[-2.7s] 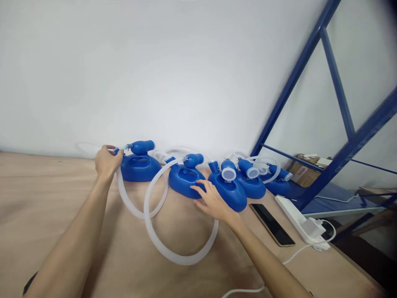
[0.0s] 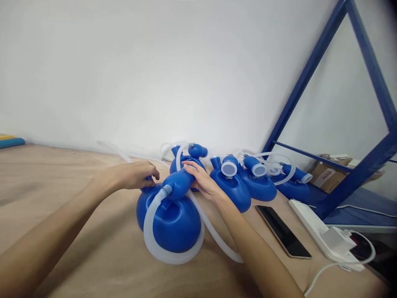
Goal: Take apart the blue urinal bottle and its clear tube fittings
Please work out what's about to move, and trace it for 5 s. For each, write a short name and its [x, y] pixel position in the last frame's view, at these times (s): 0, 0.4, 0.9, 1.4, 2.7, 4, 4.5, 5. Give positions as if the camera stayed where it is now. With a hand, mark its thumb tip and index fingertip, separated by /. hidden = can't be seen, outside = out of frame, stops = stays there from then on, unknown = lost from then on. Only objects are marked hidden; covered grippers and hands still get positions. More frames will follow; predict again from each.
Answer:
long translucent tube with cap fitting: [169, 257] [166, 254] [171, 249] [172, 250] [175, 250] [175, 253] [175, 251] [173, 250]
white tethered lid with ring: hidden [195, 169] [193, 167] [192, 168] [193, 166] [188, 166] stops
left hand: [154, 184]/[158, 185] [148, 181]/[149, 188] [149, 176]/[153, 180] [147, 172]/[134, 180] unknown
right hand: [184, 165]/[181, 164] [184, 173]/[199, 159] [179, 177]/[195, 160] [179, 178]/[195, 160] [182, 177]/[195, 160] [181, 181]/[192, 160] [183, 178]/[193, 160] [181, 181]/[191, 161]

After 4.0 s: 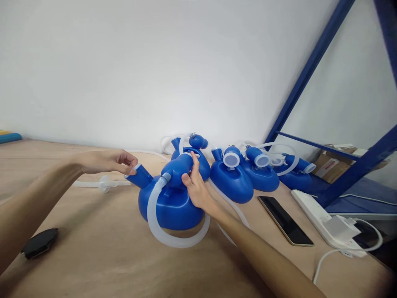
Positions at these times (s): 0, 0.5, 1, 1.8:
blue urinal bottle: [171, 207] [171, 207] [171, 204] [169, 223]
blue receiver cup: [178, 169] [179, 169] [177, 168] [167, 181]
long translucent tube with cap fitting: [176, 243] [177, 240] [175, 240] [165, 263]
white tethered lid with ring: [188, 156] [189, 157] [188, 156] [179, 161]
left hand: [139, 173]/[127, 175] [147, 163]/[133, 170] unknown
right hand: [181, 172]/[192, 151] [182, 169]/[193, 151] [180, 172]/[191, 152] [182, 158]/[175, 168]

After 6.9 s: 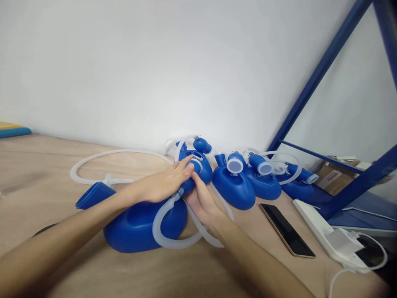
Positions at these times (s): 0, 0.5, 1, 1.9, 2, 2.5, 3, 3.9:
blue receiver cup: [189, 177] [205, 197] [200, 187] [214, 174] [218, 173] [227, 169] [220, 173] [228, 167]
long translucent tube with cap fitting: [174, 244] [201, 238] [217, 243] [210, 238] [211, 240] [207, 239] [208, 241] [210, 242]
white tethered lid with ring: [196, 163] [188, 163] [188, 162] [203, 196] [194, 191] [201, 198] [194, 195] [194, 189]
left hand: [192, 167]/[194, 158] [187, 148]/[189, 140] [195, 161]/[198, 163] [207, 165]/[196, 170] [213, 167]/[197, 174] [197, 177]/[185, 178] [211, 168]/[203, 166] [208, 169]/[205, 176]
right hand: [188, 167]/[180, 163] [200, 205]/[183, 174] [193, 210]/[188, 161] [212, 185]/[207, 159] [215, 186]/[208, 158] [225, 182]/[217, 154] [217, 182]/[211, 152] [227, 180]/[221, 144]

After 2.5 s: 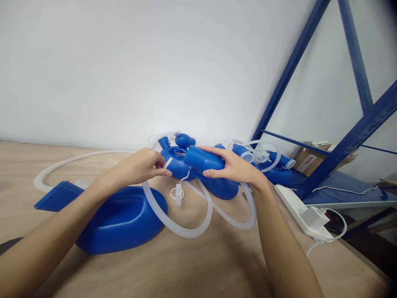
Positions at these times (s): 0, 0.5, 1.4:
blue receiver cup: [204, 161] [196, 166] [202, 158]
white tethered lid with ring: [178, 193] [170, 190] [166, 184]
left hand: [174, 172]/[163, 174] [184, 161]/[178, 160] [181, 162]/[181, 170]
right hand: [201, 174]/[194, 147] [192, 175]/[187, 145] [199, 172]/[194, 136]

